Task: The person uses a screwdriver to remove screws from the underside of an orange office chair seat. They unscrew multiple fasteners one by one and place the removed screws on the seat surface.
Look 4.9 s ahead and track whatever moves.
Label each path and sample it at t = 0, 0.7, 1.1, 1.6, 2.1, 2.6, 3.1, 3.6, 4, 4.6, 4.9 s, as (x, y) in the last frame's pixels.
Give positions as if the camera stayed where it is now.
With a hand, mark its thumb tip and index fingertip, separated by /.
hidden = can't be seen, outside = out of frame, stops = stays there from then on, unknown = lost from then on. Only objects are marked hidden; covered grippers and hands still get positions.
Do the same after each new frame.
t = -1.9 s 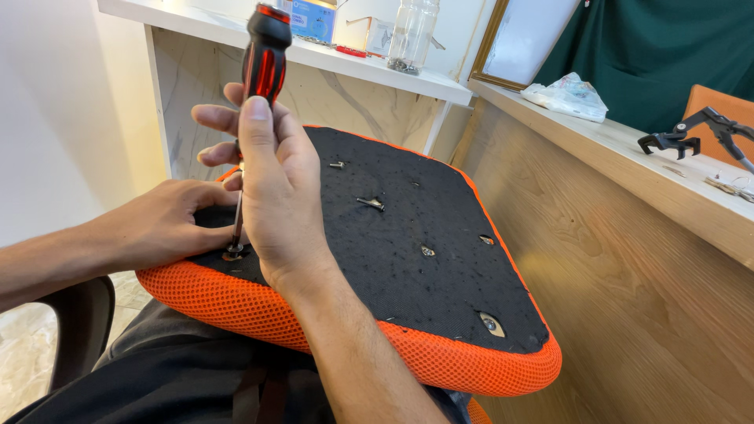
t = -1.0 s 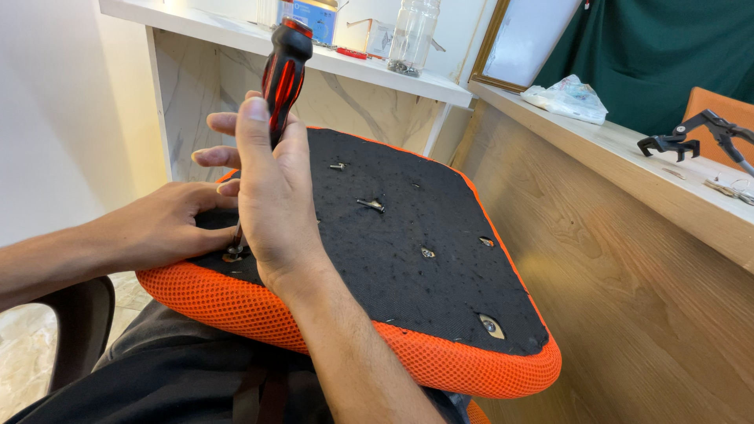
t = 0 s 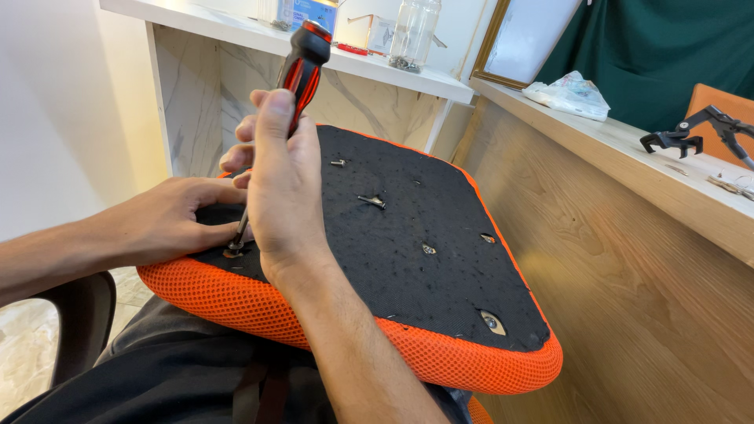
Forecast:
red and black screwdriver: (290, 120) (253, 120) (262, 111) (250, 109) (261, 121) (283, 127) (258, 118) (264, 111) (263, 110) (252, 116) (279, 130)
left hand: (261, 233)/(265, 210) (254, 232)/(258, 212) (257, 233)/(256, 214) (254, 235)/(253, 213) (257, 234)/(258, 211) (260, 231)/(259, 213) (260, 232)/(250, 215) (260, 232)/(259, 212) stops
right hand: (283, 97)/(256, 98) (270, 90)/(234, 85) (258, 99)/(247, 91) (244, 93)/(225, 94) (224, 89)/(230, 95) (264, 99)/(257, 106) (228, 97)/(251, 97) (261, 103)/(242, 98) (270, 101)/(242, 89) (270, 98)/(226, 96) (258, 105)/(251, 110)

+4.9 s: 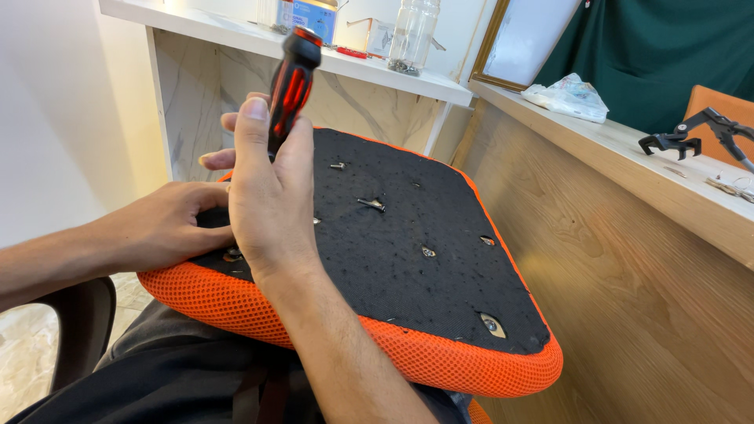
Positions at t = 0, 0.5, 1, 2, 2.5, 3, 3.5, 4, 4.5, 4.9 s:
red and black screwdriver: (278, 132) (286, 134) (277, 130) (280, 134) (277, 136) (286, 141) (299, 143) (310, 143) (299, 143) (262, 127)
left hand: (261, 232)/(258, 215) (260, 230)/(262, 211) (258, 231)/(262, 213) (252, 223)/(264, 207) (253, 223)/(258, 216) (254, 220)/(248, 221) (253, 222)/(269, 201) (255, 221)/(270, 206) (253, 221)/(266, 200) (245, 226)/(258, 217)
right hand: (257, 108)/(250, 112) (245, 107)/(265, 105) (240, 110)/(254, 114) (252, 113)/(250, 114) (242, 111)/(251, 120) (283, 135)/(265, 132) (276, 112)/(284, 124) (306, 114)/(281, 120) (277, 120)/(270, 124) (233, 119)/(253, 118)

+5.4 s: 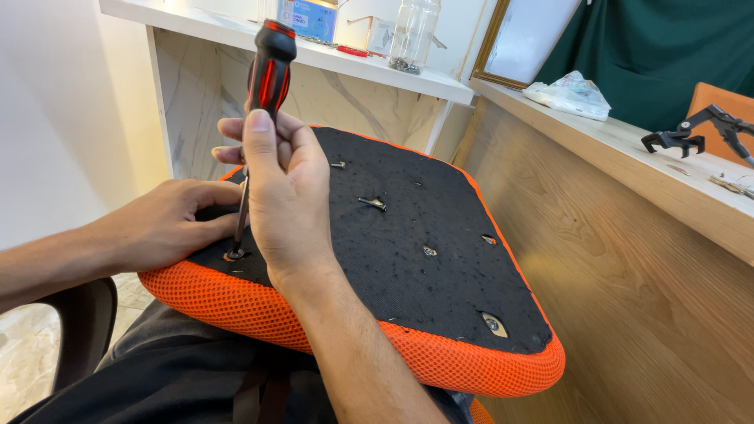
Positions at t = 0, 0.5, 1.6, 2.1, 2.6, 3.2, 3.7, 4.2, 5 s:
red and black screwdriver: (262, 121) (263, 124) (262, 126) (273, 131) (299, 138) (285, 135) (290, 142) (249, 124) (281, 139)
right hand: (256, 114)/(248, 110) (244, 113)/(245, 116) (274, 99)/(246, 94) (286, 111)/(259, 92) (287, 109)/(272, 115) (271, 108)/(260, 117) (250, 115)/(261, 115) (221, 131)/(255, 124) (300, 109)/(268, 104)

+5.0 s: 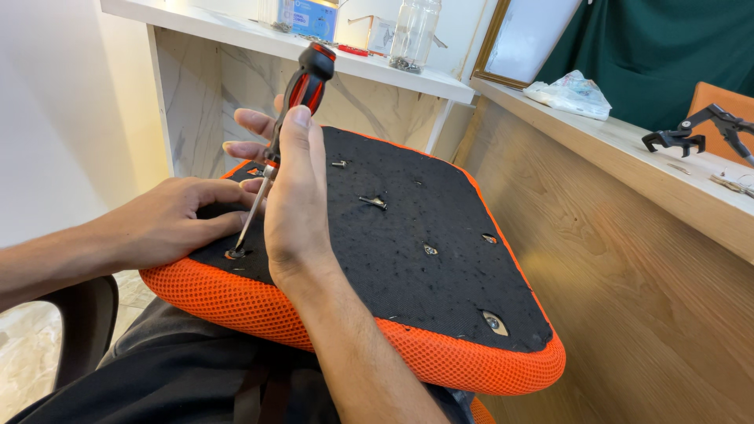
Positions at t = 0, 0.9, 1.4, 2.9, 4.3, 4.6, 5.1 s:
red and black screwdriver: (283, 137) (267, 124) (244, 119) (268, 128) (268, 123) (310, 145) (277, 130)
right hand: (302, 106)/(270, 102) (246, 110)/(256, 110) (198, 103)/(235, 109) (275, 109)/(255, 95) (258, 116)/(248, 109) (287, 117)/(285, 126) (244, 121)/(261, 120)

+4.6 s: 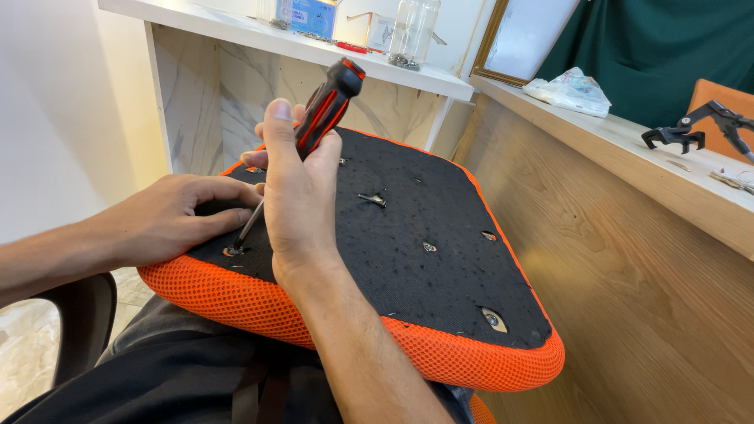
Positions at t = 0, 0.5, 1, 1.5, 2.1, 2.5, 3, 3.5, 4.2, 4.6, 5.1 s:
red and black screwdriver: (307, 143) (275, 127) (296, 137) (266, 124) (283, 129) (253, 119) (267, 122) (316, 154) (515, 184) (559, 218) (549, 224)
left hand: (252, 218)/(264, 206) (252, 217)/(262, 198) (252, 218)/(265, 208) (254, 220)/(267, 202) (253, 220)/(265, 207) (252, 218)/(264, 207) (252, 217)/(260, 208) (253, 226)/(270, 214) (355, 307)/(371, 268) (461, 356)/(485, 325) (460, 330)/(470, 320)
right hand: (284, 114)/(283, 123) (241, 117)/(259, 117) (268, 111)/(269, 122) (236, 110)/(254, 118) (263, 108)/(263, 118) (228, 108)/(235, 115) (264, 109)/(239, 104) (299, 94)/(284, 120) (487, 154)/(493, 168) (538, 195)/(538, 197) (552, 190)/(530, 198)

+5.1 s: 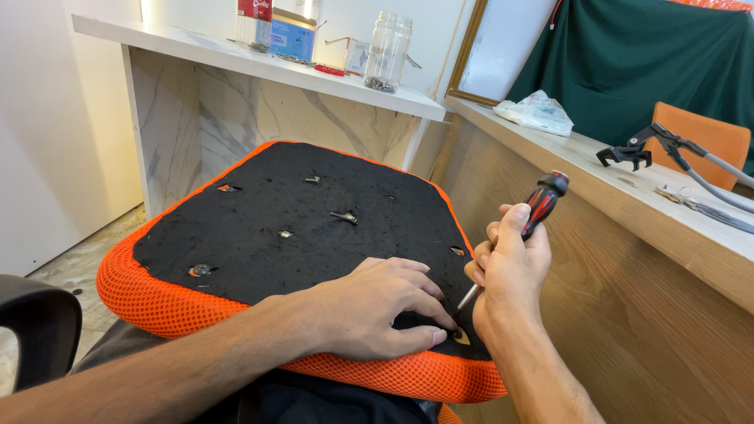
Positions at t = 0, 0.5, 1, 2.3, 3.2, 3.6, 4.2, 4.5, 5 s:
red and black screwdriver: (520, 236) (520, 231) (520, 235) (503, 227) (501, 229) (497, 226) stops
left hand: (437, 341)/(448, 331) (436, 339)/(446, 327) (435, 336)/(445, 322) (433, 339)/(446, 325) (433, 339)/(446, 325) (432, 338)/(444, 324) (431, 337)/(443, 323) (432, 336)/(440, 306) (431, 338)/(435, 311)
right hand: (521, 204)/(501, 211) (522, 197)/(500, 207) (535, 192)/(502, 215) (494, 194)/(490, 214) (535, 194)/(489, 203) (515, 189)/(488, 199) (545, 193)/(482, 189) (522, 188)/(491, 201) (526, 191)/(485, 197)

